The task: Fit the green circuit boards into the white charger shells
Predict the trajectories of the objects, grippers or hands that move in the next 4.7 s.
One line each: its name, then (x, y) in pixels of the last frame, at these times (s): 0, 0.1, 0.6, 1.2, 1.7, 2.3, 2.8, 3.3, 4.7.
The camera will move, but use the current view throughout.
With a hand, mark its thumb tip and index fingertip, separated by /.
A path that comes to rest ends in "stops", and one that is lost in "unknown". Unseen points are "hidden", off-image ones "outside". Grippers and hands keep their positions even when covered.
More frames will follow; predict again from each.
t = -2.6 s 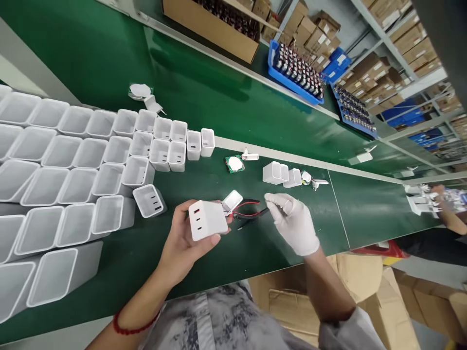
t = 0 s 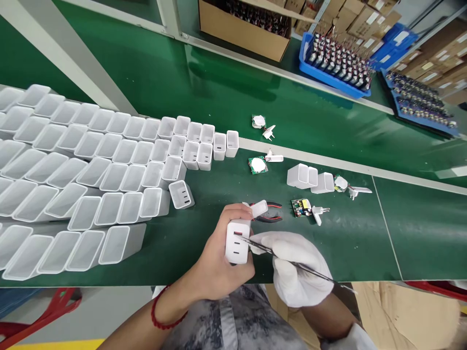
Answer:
white charger shell with attached plug cap: (237, 242) (237, 243) (237, 243) (234, 235) (230, 234) (230, 237) (228, 242) (258, 223) (320, 135)
black metal tweezers: (292, 262) (290, 258) (288, 254) (271, 230) (271, 216) stops
left hand: (246, 259)/(253, 222) (246, 258)/(253, 222) (246, 260)/(254, 223) (247, 249)/(245, 216) (250, 247)/(235, 216) (209, 260)/(196, 225) (185, 256)/(178, 234) (173, 257)/(178, 233) (247, 223)/(253, 207)
right hand: (276, 259)/(276, 246) (276, 256)/(274, 244) (279, 252)/(277, 242) (267, 230)/(270, 240) (269, 222)/(275, 211) (224, 254)/(225, 237) (221, 260)/(217, 246) (245, 233)/(245, 218) (362, 135)/(363, 144)

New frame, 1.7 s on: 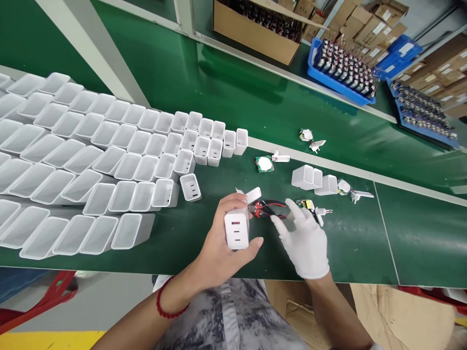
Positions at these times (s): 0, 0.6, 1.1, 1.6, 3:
white charger shell with attached plug cap: (237, 228) (235, 233) (232, 237) (263, 220) (326, 139)
left hand: (260, 240)/(247, 209) (217, 251)/(206, 216) (194, 246)/(188, 224) (184, 245)/(189, 223) (252, 220)/(259, 204)
right hand: (275, 219)/(280, 209) (230, 247)/(232, 230) (227, 252)/(224, 238) (254, 226)/(253, 213) (367, 141)/(368, 150)

